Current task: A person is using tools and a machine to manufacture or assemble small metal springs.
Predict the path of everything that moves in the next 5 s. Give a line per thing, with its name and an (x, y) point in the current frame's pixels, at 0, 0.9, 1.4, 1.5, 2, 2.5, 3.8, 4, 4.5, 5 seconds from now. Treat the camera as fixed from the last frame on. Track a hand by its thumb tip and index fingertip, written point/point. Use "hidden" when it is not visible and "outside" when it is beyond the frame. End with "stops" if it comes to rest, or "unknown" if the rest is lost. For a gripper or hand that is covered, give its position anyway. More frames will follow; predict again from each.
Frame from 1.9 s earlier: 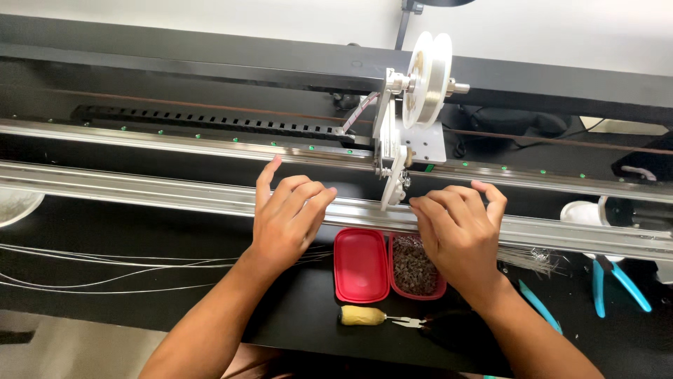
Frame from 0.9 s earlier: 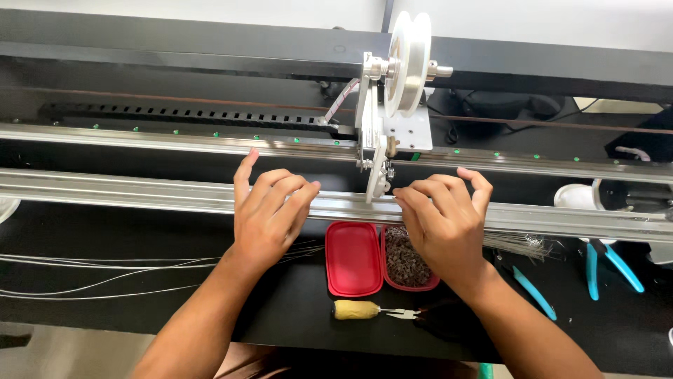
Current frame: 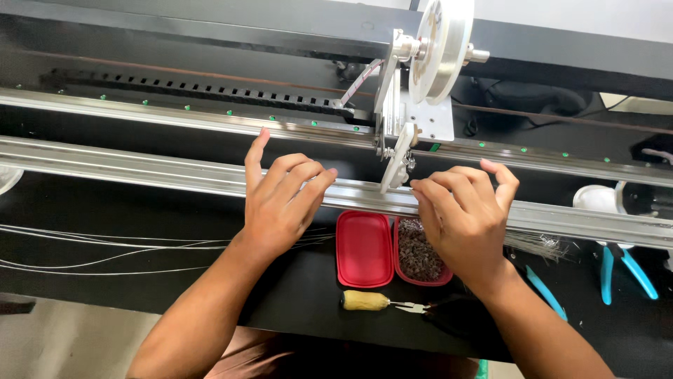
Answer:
left hand: (329, 176)/(336, 171) (354, 228)/(359, 222) (369, 237)/(376, 226) (372, 237)/(377, 227) (373, 240)/(378, 229) stops
right hand: (417, 188)/(414, 185) (414, 185)/(412, 183) (416, 184)/(411, 182) (414, 184)/(411, 182) (412, 184)/(408, 182) (411, 183)/(408, 182) (405, 183)/(404, 181) stops

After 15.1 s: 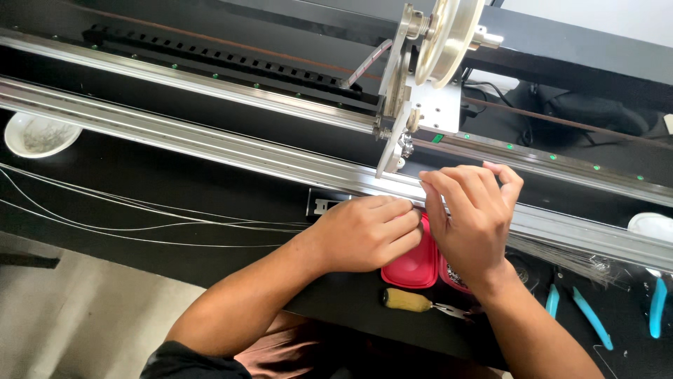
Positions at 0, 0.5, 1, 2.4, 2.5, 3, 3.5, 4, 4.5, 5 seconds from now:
left hand: (415, 237)/(415, 228) (413, 236)/(412, 228) (412, 233)/(409, 228) (414, 243)/(410, 237) (412, 246)/(405, 239) (405, 241)/(399, 238) (403, 238)/(404, 233) stops
right hand: (430, 180)/(425, 176) (429, 180)/(424, 176) (426, 178)/(421, 174) (418, 174)/(412, 173) (417, 174)/(411, 173) (409, 174)/(405, 172) (407, 173)/(403, 170) (406, 173)/(401, 170) (402, 172)/(397, 170) (399, 174)/(394, 171)

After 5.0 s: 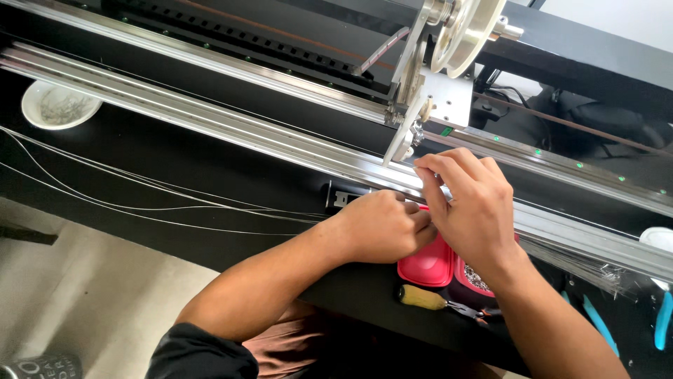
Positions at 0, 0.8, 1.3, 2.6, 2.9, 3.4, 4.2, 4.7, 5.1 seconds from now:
right hand: (423, 168)/(419, 165) (420, 167)/(415, 166) (418, 166)/(413, 165) (412, 163)/(407, 164) (410, 162)/(406, 163) (409, 161)/(403, 162) (405, 160)/(401, 160) (401, 161)/(399, 161) (398, 160)/(398, 161)

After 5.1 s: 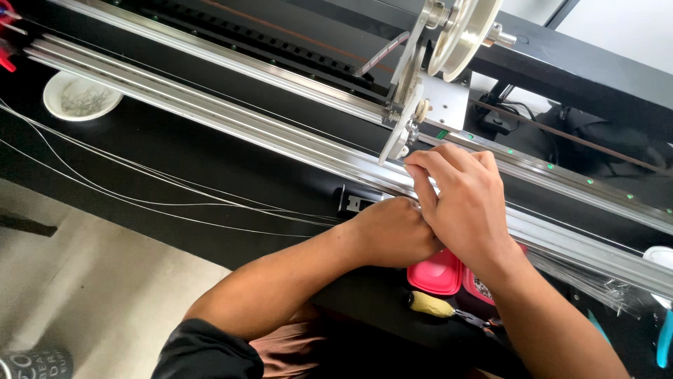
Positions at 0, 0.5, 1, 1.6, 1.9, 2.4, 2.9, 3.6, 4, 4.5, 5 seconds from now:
left hand: (432, 231)/(426, 237) (431, 231)/(426, 237) (433, 232)/(429, 238) (435, 232)/(430, 237) (435, 233)/(430, 238) (439, 234)/(435, 239) (436, 235)/(434, 238) (441, 234)/(438, 237) stops
right hand: (411, 165)/(411, 166) (411, 164)/(409, 166) (410, 163)/(408, 165) (407, 164)/(406, 165) (408, 164)/(405, 165) (408, 163)/(405, 164) (405, 161)/(404, 162) (401, 161)/(401, 161) stops

